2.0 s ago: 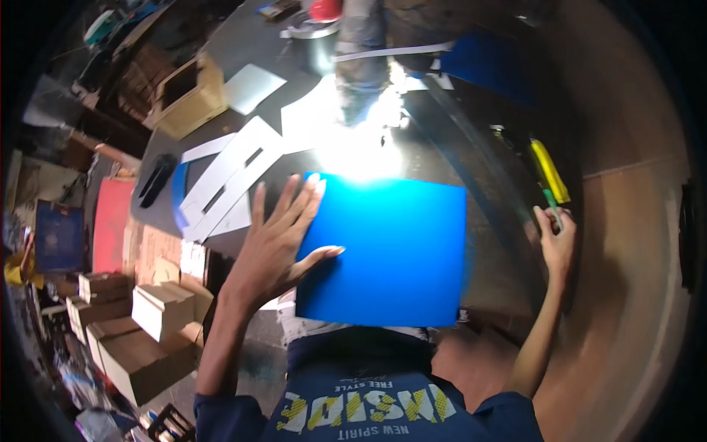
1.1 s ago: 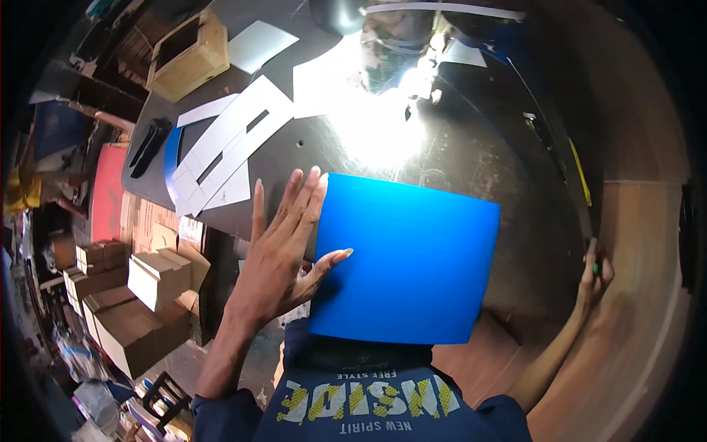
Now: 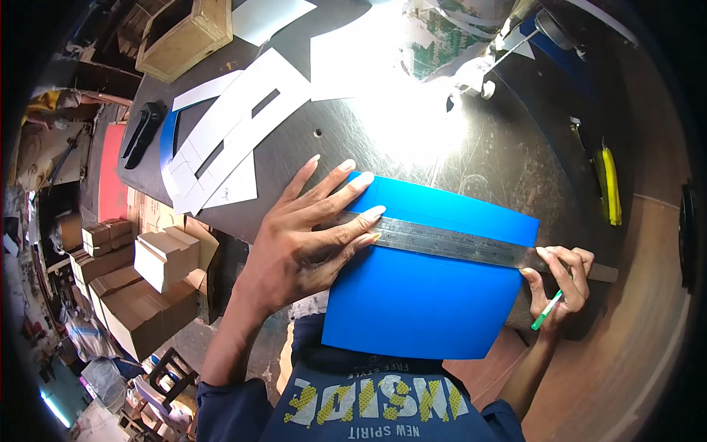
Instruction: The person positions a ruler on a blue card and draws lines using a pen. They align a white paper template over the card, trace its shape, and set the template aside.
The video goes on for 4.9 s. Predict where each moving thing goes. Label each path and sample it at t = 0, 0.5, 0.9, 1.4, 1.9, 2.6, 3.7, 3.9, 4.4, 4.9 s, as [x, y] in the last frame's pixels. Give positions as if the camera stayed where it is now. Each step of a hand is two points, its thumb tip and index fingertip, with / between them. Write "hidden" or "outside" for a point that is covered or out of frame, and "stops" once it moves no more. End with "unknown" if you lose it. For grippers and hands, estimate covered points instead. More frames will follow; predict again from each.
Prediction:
steel ruler: [464, 246] [461, 248] [463, 248] [461, 253] [453, 256] hidden [464, 265] [459, 264] stops
green and white pen: [547, 311] [546, 313] [547, 313] [592, 266] [568, 235] [567, 239] [549, 313] [545, 317] [551, 324] [557, 323]
right hand: [522, 265]/[540, 246] [523, 268]/[540, 249] [524, 267]/[542, 250] [629, 266]/[577, 255] [510, 245]/[528, 234] [509, 244]/[527, 236] [525, 284]/[544, 263] [529, 282]/[545, 263] stops

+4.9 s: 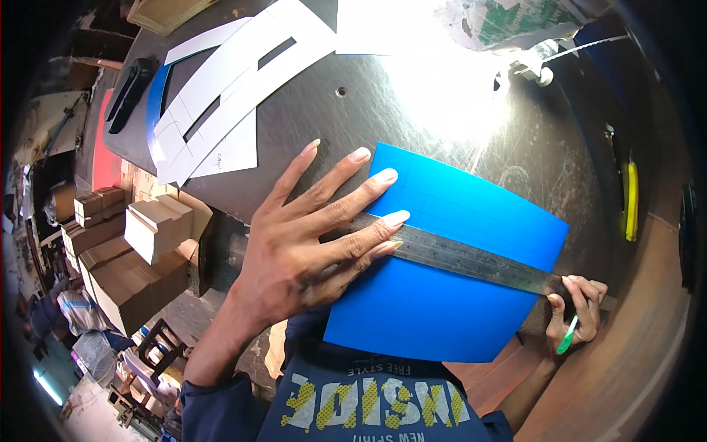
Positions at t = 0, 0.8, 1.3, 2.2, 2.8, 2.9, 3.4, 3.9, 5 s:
blue card sheet: [446, 256] [440, 268] [440, 269] [437, 267] [447, 266] [445, 269] [449, 265] [409, 246] [405, 260]
steel ruler: [481, 264] [481, 266] [459, 264] [450, 265] [557, 277] [569, 267] [620, 217] [609, 210] [609, 210]
green and white pen: [568, 335] [614, 323] [593, 266] [588, 274] [601, 276] [594, 289] [585, 284] [603, 255] [487, 371]
dark flexible straightedge strip: [589, 150] [589, 150] [589, 150] [589, 150] [589, 150] [587, 152] [580, 160] [574, 167] [440, 242]
left hand: [380, 254]/[399, 228] [360, 238]/[377, 215] [341, 230]/[351, 206] [336, 230]/[349, 208] [359, 210]/[369, 169] [388, 177]/[387, 122] [458, 276]/[469, 193] [409, 252]/[386, 169] [437, 243]/[411, 154]
right hand: [549, 291]/[565, 274] [619, 303]/[616, 277] [541, 269]/[559, 262] [529, 268]/[550, 262] [594, 279]/[606, 269] [578, 289]/[601, 283] [575, 262]/[587, 286] [605, 245]/[612, 250] [476, 337]/[487, 334]

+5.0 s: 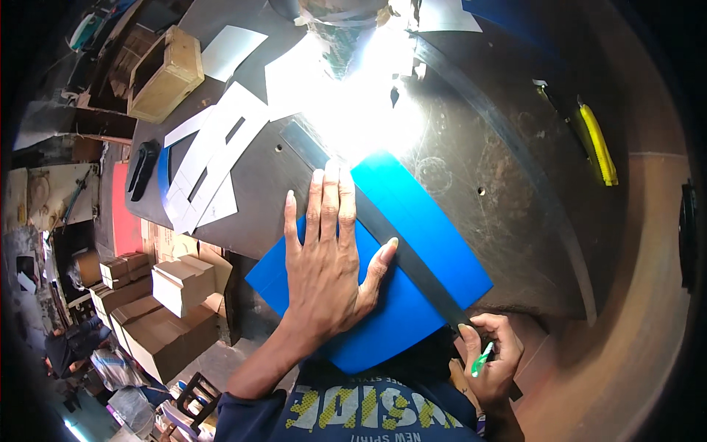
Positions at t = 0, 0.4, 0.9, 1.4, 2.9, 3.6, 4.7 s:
blue card sheet: [370, 265] [370, 264] [369, 262] [369, 264] [370, 266] [382, 241] [378, 239]
steel ruler: [528, 168] [528, 168] [528, 168] [528, 168] [528, 168] [528, 168] [516, 136]
green and white pen: [483, 358] [480, 360] [478, 357] [528, 263] [472, 347] [599, 194] [582, 201]
dark flexible straightedge strip: [392, 243] [390, 242] [390, 240] [398, 247] [392, 255] [551, 111] [522, 97]
right hand: [463, 326]/[474, 321] [463, 328]/[473, 323] [462, 327]/[475, 323] [548, 260]/[493, 254] [464, 345]/[482, 321] [589, 187]/[602, 173] [564, 194]/[576, 202]

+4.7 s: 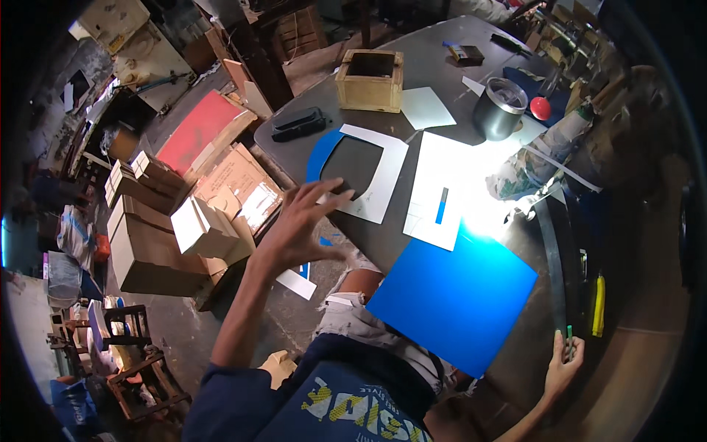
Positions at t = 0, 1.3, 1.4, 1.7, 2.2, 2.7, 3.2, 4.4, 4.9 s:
steel ruler: [555, 276] [496, 310] [494, 313] [482, 328] [492, 339] [504, 315] [505, 321] [508, 319] [500, 331]
green and white pen: [570, 341] hidden hidden [569, 373] [576, 377] [572, 375] [567, 369] [572, 371] [571, 374]
blue and white curved frame template: [358, 171] [445, 308] [442, 310] [442, 296] [447, 302] [447, 300] [440, 302] stops
left hand: [341, 237]/[353, 192] [409, 292]/[409, 254] [409, 294]/[415, 255] [397, 302]/[411, 263] [397, 300]/[416, 271] [397, 297]/[410, 265] [388, 297]/[402, 267] [388, 299]/[399, 268] unknown
right hand: [560, 332]/[565, 342] [569, 360]/[564, 372] [568, 364]/[564, 376] [555, 361]/[567, 368] [563, 362]/[574, 372] [559, 362]/[571, 369] stops

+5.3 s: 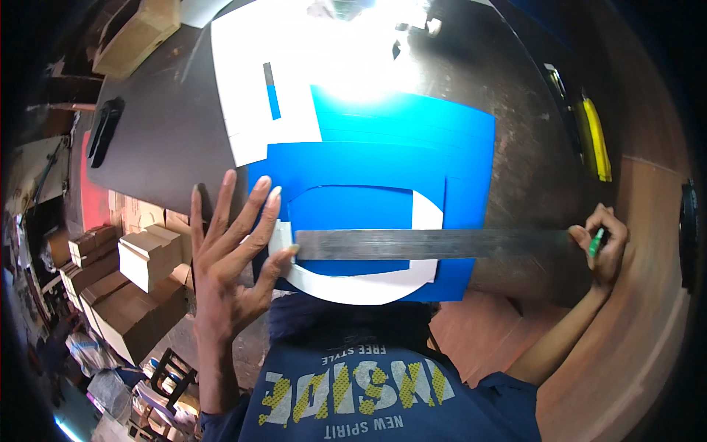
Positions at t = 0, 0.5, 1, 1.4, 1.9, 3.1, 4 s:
steel ruler: [455, 244] [504, 185] [499, 196] [453, 228] [444, 238] [451, 241] [447, 246]
green and white pen: [597, 242] [608, 245] [597, 250] [579, 247] [566, 242] [558, 249] [550, 248]
blue and white curved frame template: [353, 223] [377, 218] [377, 218] [377, 218] [378, 214] hidden [377, 217]
left hand: [289, 248]/[278, 197] [306, 244]/[289, 188] [275, 220]/[270, 189] [287, 231]/[283, 197] [316, 244]/[324, 215] unknown
right hand: [573, 223]/[594, 233] [592, 224]/[600, 242] [584, 229]/[592, 245] [556, 228]/[579, 235] [537, 222]/[564, 224] [527, 226]/[554, 234] [520, 230]/[555, 245]

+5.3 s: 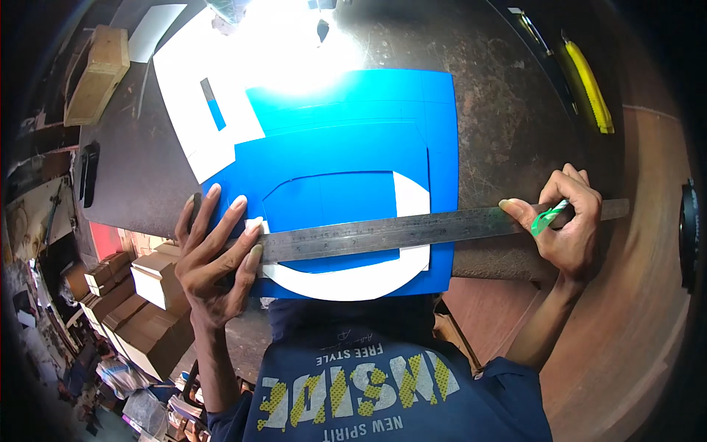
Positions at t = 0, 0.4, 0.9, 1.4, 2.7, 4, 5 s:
steel ruler: [425, 230] [424, 230] [424, 230] [427, 228] [426, 228] [429, 229] [504, 117]
green and white pen: [549, 217] [548, 217] [549, 217] [550, 216] [550, 216] [550, 217] [587, 205]
blue and white curved frame template: [334, 210] [333, 211] [333, 211] hidden hidden [333, 211] [247, 169]
right hand: [506, 197]/[553, 212] [506, 199]/[554, 213] [505, 198]/[553, 213] [508, 197]/[555, 212] [508, 195]/[554, 210] [509, 197]/[555, 212] [580, 177]/[589, 208]

